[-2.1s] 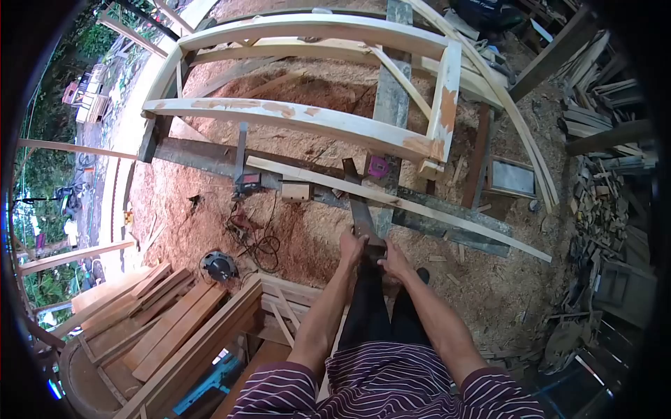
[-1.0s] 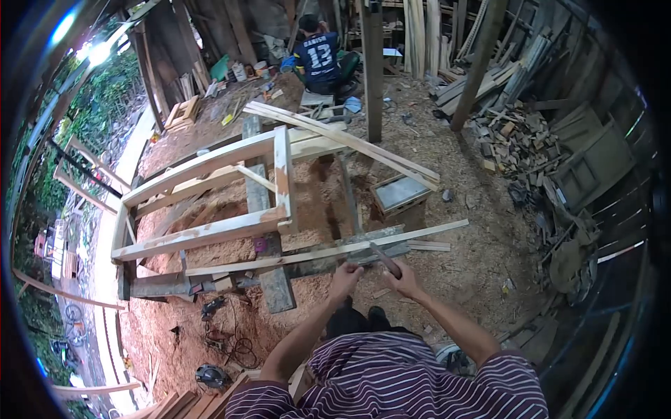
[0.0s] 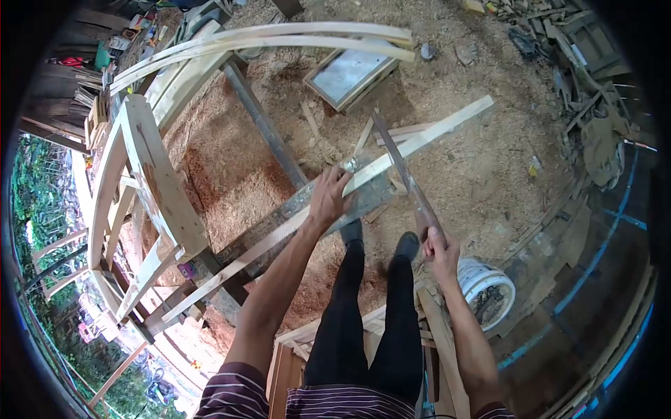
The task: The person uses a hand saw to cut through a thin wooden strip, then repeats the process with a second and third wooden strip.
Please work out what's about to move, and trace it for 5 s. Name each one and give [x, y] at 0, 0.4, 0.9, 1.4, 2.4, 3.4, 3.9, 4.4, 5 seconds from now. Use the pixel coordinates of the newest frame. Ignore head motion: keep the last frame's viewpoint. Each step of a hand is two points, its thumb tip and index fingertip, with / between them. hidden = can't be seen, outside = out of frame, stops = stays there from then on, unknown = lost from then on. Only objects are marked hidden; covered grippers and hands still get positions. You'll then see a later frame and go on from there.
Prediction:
hand saw with wooden handle: [411, 183] [408, 184] [404, 174] [405, 181] [392, 183] [397, 194] [398, 196] [401, 198] [385, 167]
left hand: [353, 192]/[350, 177] [377, 157]/[365, 143] [371, 155]/[361, 148] [375, 157]/[361, 145] [376, 170]/[361, 151] stops
right hand: [435, 225]/[428, 246] [429, 220]/[429, 239] [439, 209]/[431, 231] [426, 215]/[422, 226] [415, 227]/[419, 239] [420, 241]/[424, 253] [420, 244]/[421, 252] [423, 249]/[423, 256] [410, 211]/[411, 222]

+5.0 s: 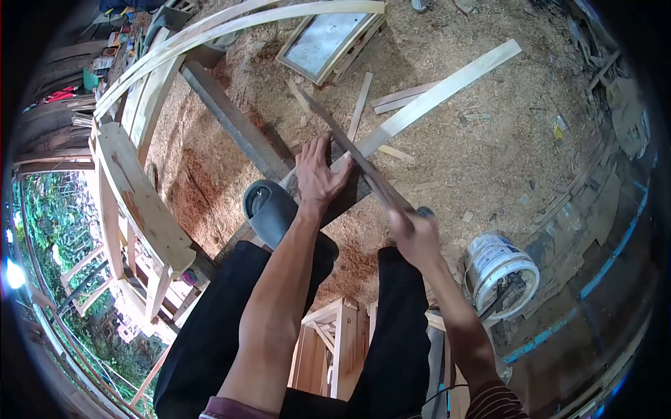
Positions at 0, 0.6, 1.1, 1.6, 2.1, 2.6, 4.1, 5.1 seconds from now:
hand saw with wooden handle: [356, 157] [352, 152] [354, 155] [354, 153] [358, 157] [378, 181] [393, 211] [353, 151]
left hand: [351, 159]/[330, 135] [324, 139]/[314, 133] [325, 140]/[321, 149] [326, 141]/[321, 149] [327, 141]/[320, 147] [326, 140]/[321, 147] [323, 132]/[321, 139] [325, 138]/[323, 145]
right hand: [392, 212]/[397, 222] [388, 210]/[394, 217] [392, 208]/[395, 213] [389, 208]/[393, 216] [395, 215]/[398, 222] [407, 234]/[409, 238] [421, 283]/[423, 291] [369, 187]/[376, 209]

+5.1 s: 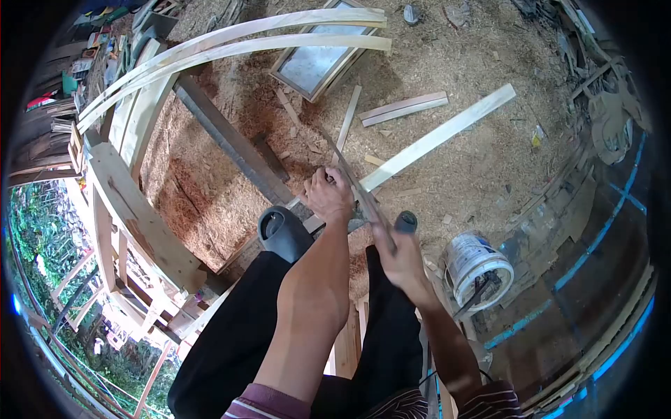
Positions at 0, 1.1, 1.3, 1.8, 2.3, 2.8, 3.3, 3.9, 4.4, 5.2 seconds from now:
hand saw with wooden handle: [362, 195] [359, 189] [393, 246] [394, 247] [371, 206] [357, 185] [375, 210] [354, 181] [390, 243] [356, 178]
right hand: [378, 228]/[380, 242] [373, 229]/[378, 241] [414, 306]/[414, 308] [412, 307]/[411, 309] [386, 253]/[389, 264] [372, 226]/[378, 237] [389, 240]/[393, 254] [368, 215]/[371, 228] [404, 299]/[406, 306] [363, 202]/[366, 212]

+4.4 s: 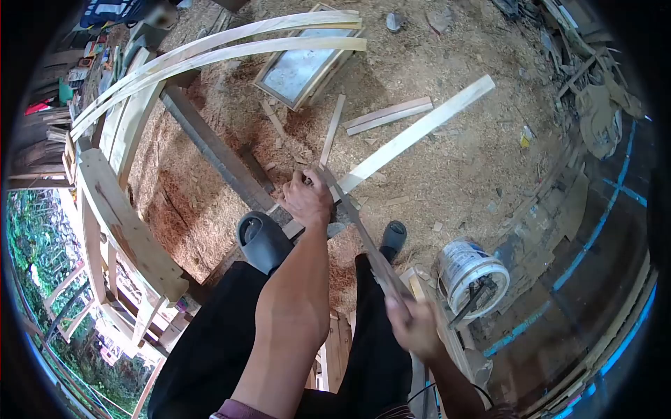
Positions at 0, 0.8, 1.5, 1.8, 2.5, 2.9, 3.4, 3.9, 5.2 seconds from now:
hand saw with wooden handle: [369, 243] [331, 176] [355, 214] [383, 259] [376, 252] [367, 235] [395, 273] [365, 234] [341, 197]
right hand: [387, 302]/[391, 311] [339, 200]/[344, 213] [368, 240]/[377, 258] [411, 319]/[411, 324] [400, 315]/[407, 321] [388, 286]/[393, 299] [422, 338]/[426, 350] [388, 285]/[397, 299] [356, 237]/[363, 252]

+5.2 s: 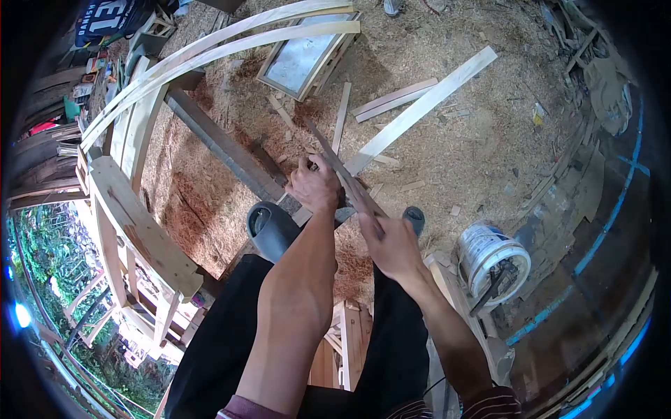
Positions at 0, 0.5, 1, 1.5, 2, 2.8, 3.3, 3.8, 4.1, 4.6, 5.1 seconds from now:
hand saw with wooden handle: [346, 178] [355, 190] [392, 243] [394, 240] [360, 193] [399, 241] [374, 212] [356, 192] [384, 230] [370, 221] [374, 215]
right hand: [363, 218]/[373, 235] [372, 234]/[382, 252] [421, 304]/[425, 313] [427, 301]/[434, 317] [382, 238]/[390, 247] [427, 292]/[433, 306] [398, 257]/[403, 269] [373, 219]/[388, 240] [415, 298]/[419, 313] [390, 271]/[402, 292] [394, 257]/[403, 274]

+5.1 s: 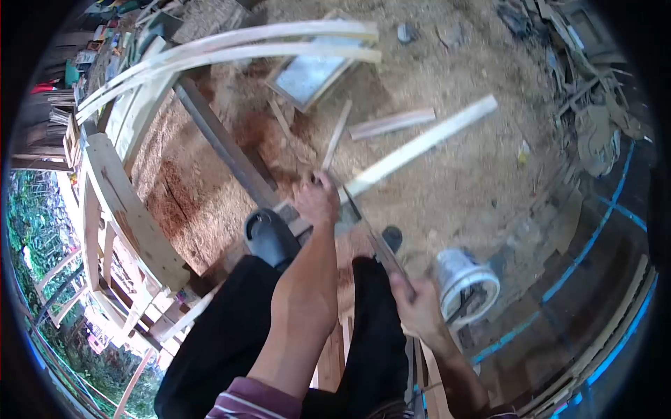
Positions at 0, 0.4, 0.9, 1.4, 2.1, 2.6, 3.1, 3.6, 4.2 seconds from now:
hand saw with wooden handle: [373, 236] [371, 234] [341, 192] [377, 255] [385, 263] [343, 188] [377, 252] [364, 225] [366, 235]
right hand: [388, 273]/[392, 288] [383, 268]/[387, 286] [350, 210]/[355, 229] [394, 311]/[403, 330] [404, 318]/[409, 335] [353, 207]/[362, 230] [397, 312]/[406, 330] [377, 268]/[383, 283] [377, 257]/[385, 278]

